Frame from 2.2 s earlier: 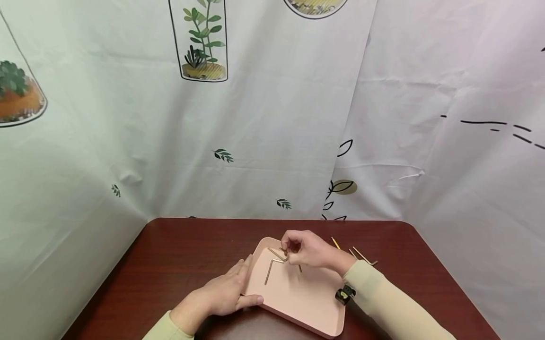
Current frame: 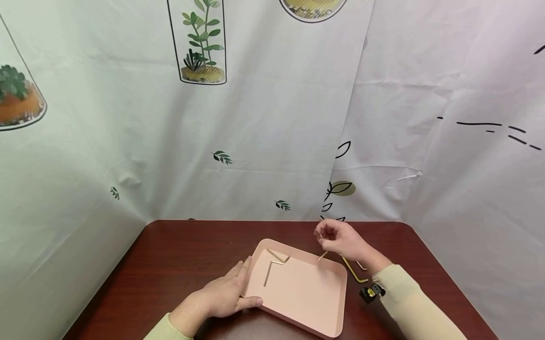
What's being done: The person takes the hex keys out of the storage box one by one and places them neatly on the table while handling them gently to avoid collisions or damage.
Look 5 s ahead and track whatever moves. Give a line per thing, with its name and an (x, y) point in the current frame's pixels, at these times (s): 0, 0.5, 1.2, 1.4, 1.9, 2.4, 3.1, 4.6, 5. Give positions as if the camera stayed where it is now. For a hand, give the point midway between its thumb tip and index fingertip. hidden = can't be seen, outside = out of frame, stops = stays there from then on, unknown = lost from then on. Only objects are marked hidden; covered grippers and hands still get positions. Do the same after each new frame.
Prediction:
small brass-colored hex key: (325, 251) (332, 247) (339, 238) (341, 238) (348, 236) (355, 236) (362, 239) (363, 242) (364, 244)
right hand: (316, 242) (325, 240) (335, 239) (337, 240) (344, 239) (351, 239) (358, 241) (361, 246) (360, 247)

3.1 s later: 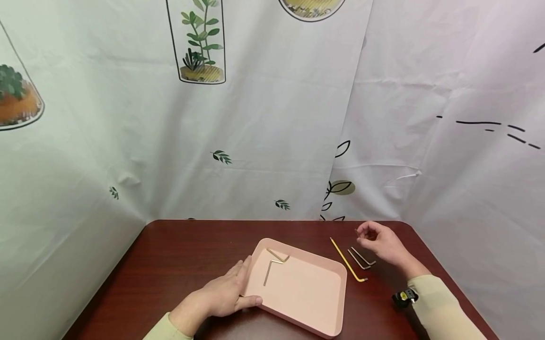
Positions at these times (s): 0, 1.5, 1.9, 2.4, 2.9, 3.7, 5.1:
small brass-colored hex key: (361, 238) (363, 241) (363, 243) (363, 245) (361, 245) stops

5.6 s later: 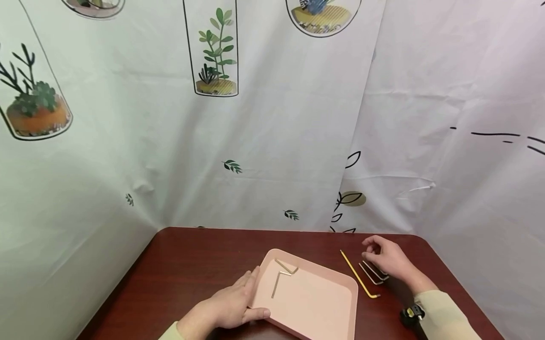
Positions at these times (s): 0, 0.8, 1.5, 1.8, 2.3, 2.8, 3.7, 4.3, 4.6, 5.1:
right hand: (362, 253) (352, 249) (338, 251) (330, 253) (318, 256) (309, 260) (291, 269) (280, 276) (278, 276) (276, 279)

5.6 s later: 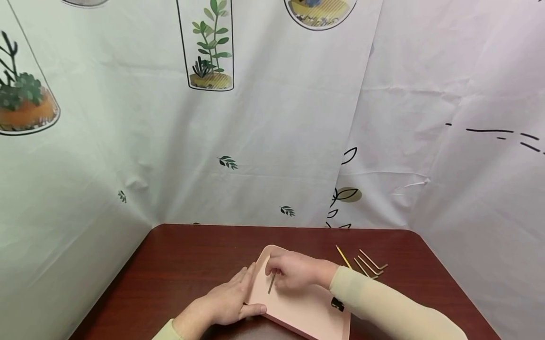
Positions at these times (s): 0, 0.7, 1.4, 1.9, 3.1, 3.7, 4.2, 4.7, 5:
right hand: (270, 281) (269, 287) (267, 292) (266, 291) (269, 289) (271, 290) (271, 290) (270, 280) (273, 273)

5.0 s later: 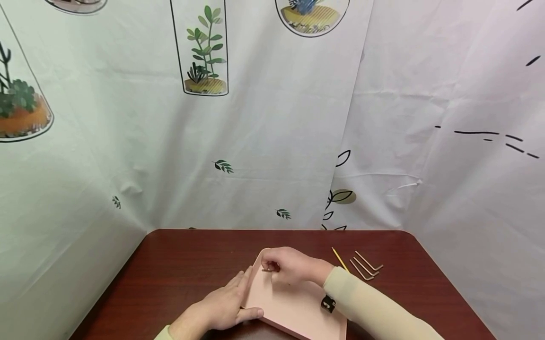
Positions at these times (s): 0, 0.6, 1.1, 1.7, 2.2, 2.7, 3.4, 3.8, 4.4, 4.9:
small brass-colored hex key: (273, 272) (280, 269) (287, 267) (295, 266) (297, 264) (302, 263) (312, 260) (317, 260) (326, 260) (334, 260)
right hand: (269, 276) (273, 269) (278, 265) (285, 260) (287, 259) (291, 255) (302, 252) (307, 252) (317, 254) (326, 253)

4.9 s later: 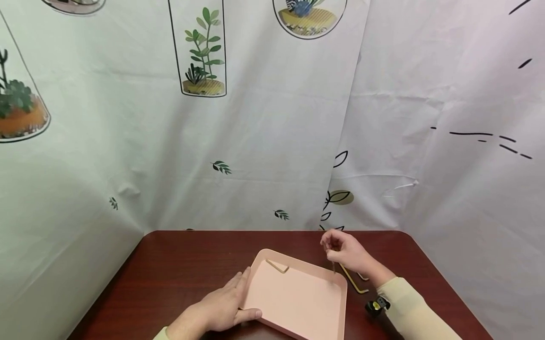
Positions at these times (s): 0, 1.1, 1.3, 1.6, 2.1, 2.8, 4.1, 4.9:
small brass-colored hex key: (332, 260) (349, 260) (353, 260) (357, 258) (367, 257) (376, 256) (380, 256) (383, 254)
right hand: (324, 253) (342, 254) (345, 254) (350, 252) (360, 251) (368, 248) (376, 245) (380, 245)

